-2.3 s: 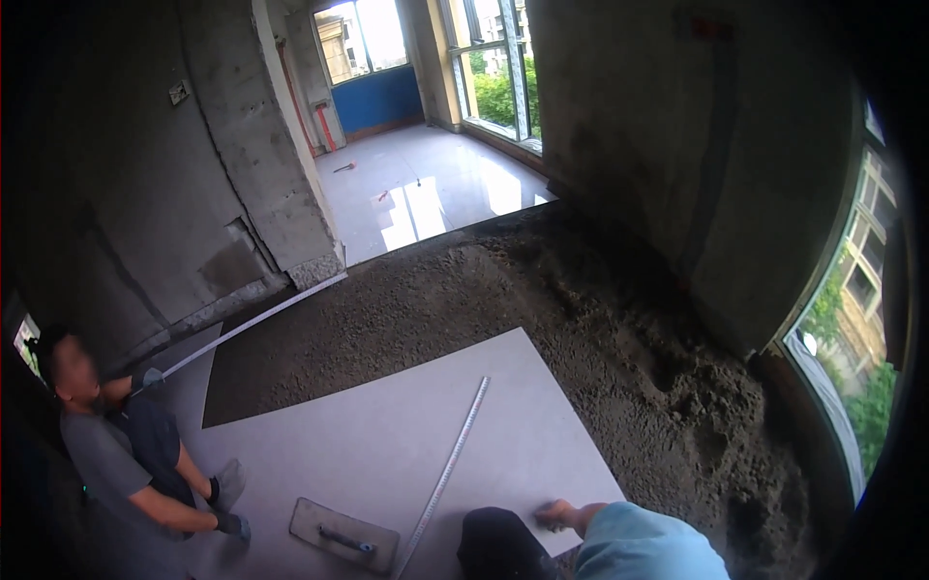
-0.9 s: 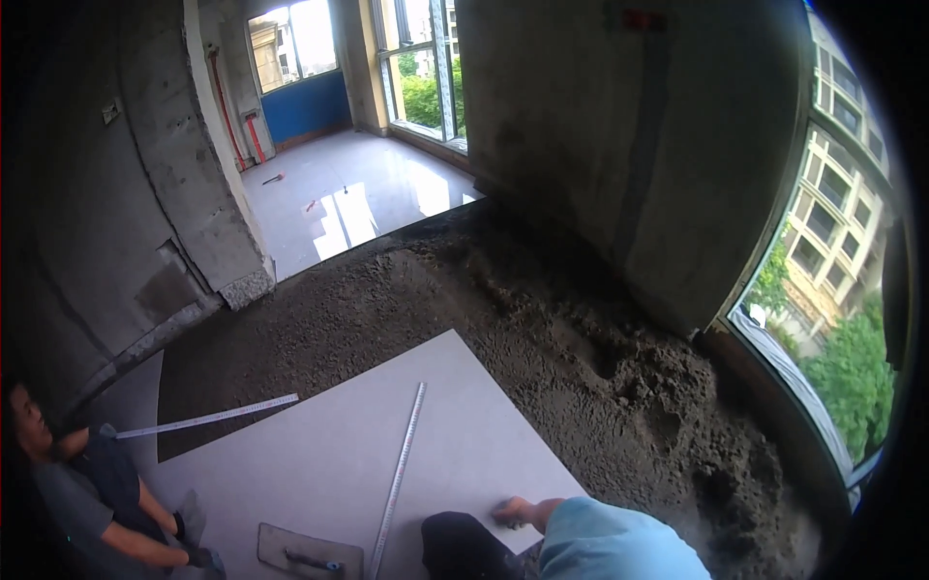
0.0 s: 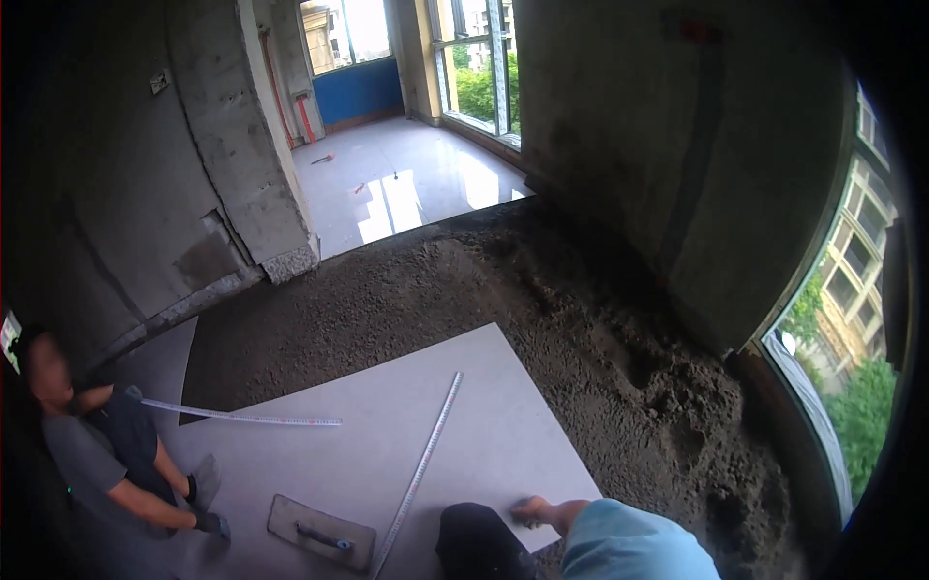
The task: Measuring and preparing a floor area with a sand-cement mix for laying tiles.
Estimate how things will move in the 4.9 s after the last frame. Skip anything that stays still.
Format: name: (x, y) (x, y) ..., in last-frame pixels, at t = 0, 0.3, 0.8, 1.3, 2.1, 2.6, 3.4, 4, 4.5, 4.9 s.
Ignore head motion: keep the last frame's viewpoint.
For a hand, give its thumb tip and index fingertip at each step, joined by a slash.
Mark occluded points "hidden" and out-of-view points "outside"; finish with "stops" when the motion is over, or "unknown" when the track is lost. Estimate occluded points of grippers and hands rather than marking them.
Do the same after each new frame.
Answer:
long steel ruler: (417, 477) (417, 477) (417, 477) (417, 477) (407, 479) (406, 481) (511, 531) (530, 534) (544, 310) (443, 338)
steel trowel with green handle: hidden hidden hidden hidden outside outside hidden (790, 518) (735, 334) (604, 221)
left hand: outside outside outside (410, 537)/(400, 512) (394, 519)/(403, 481) (397, 515)/(403, 490) outside/(458, 560) outside (549, 378)/(549, 392) (484, 369)/(488, 377)
right hand: (510, 509)/(519, 518) (509, 508)/(517, 518) (513, 515)/(520, 523) (515, 512)/(523, 521) outside outside unknown

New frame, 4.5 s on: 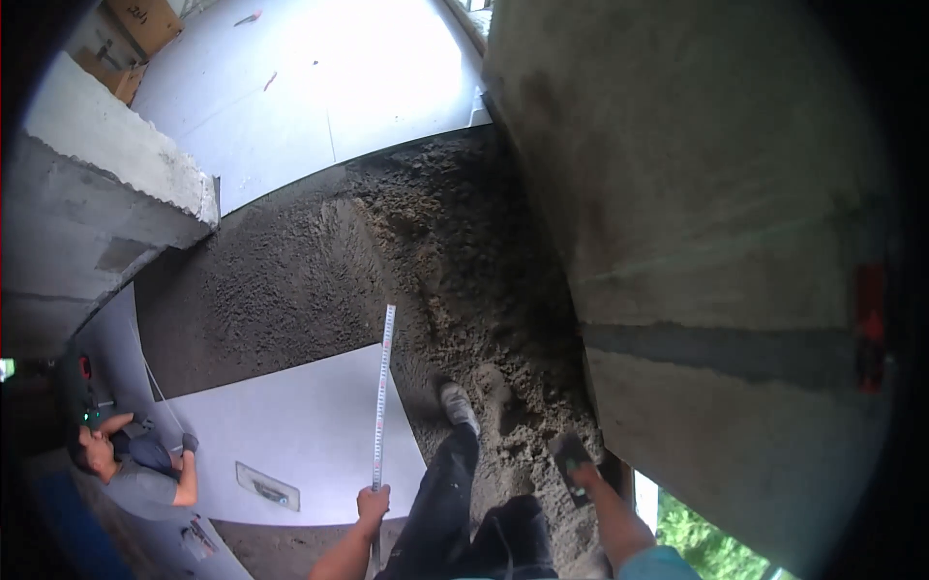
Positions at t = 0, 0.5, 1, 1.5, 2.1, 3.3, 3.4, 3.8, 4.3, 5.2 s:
long steel ruler: (380, 428) (302, 409) (310, 441) (312, 446) (305, 445) (298, 458) (298, 458) (298, 458) (304, 475) (354, 430)
steel trowel with green handle: (572, 467) (513, 263) hidden hidden (447, 211) (211, 367) (226, 357) (308, 322) (346, 256) (412, 230)
left hand: (369, 500)/(368, 508) (334, 441)/(338, 449) (328, 438)/(340, 446) (328, 436)/(338, 444) (321, 434)/(321, 449) unknown
right hand: (548, 474)/(557, 469) (509, 282)/(518, 278) (443, 282)/(450, 278) (462, 244)/(466, 238) (446, 225)/(449, 217) (222, 364)/(221, 360) (238, 355)/(237, 352) (317, 321)/(314, 321) (364, 264)/(358, 251) (426, 233)/(428, 226)

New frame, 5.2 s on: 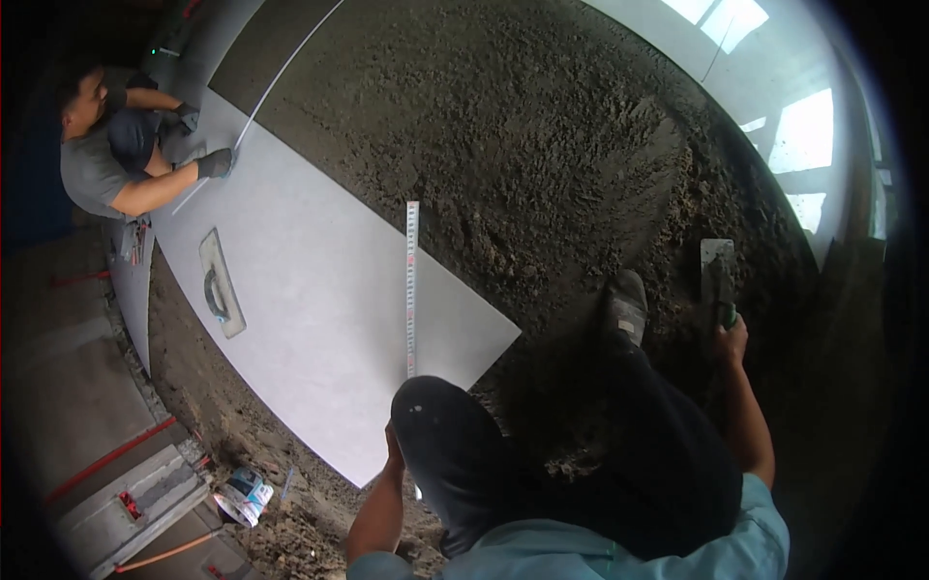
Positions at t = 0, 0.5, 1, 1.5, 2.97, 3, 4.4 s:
long steel ruler: (411, 348) (364, 228) (459, 271) (575, 221) (601, 254) (603, 255) (611, 251)
left hand: (420, 419)/(420, 412) (375, 330)/(378, 329) (433, 262)/(427, 245) (432, 326)/(442, 321) (514, 342)/(519, 351) (516, 342)/(521, 351) (524, 344)/(532, 353)
right hand: (727, 325)/(734, 319) (727, 320)/(747, 307) (587, 285)/(562, 288) (661, 156)/(658, 162) (685, 123)/(698, 131) (686, 123)/(699, 131) (693, 126)/(704, 130)

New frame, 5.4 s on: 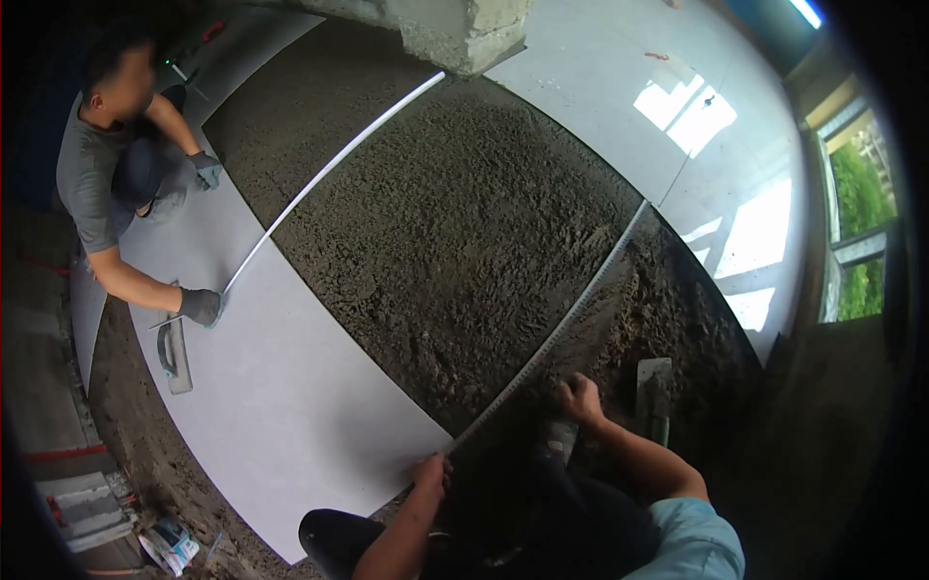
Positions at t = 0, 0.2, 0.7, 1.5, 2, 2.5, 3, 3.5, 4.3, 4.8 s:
long steel ruler: (546, 349) (551, 348) (545, 342) (531, 363) (531, 361) (529, 359) (530, 363) (532, 361) stops
right hand: (568, 383)/(578, 379) (544, 425)/(555, 424) (548, 418)/(555, 418) stops

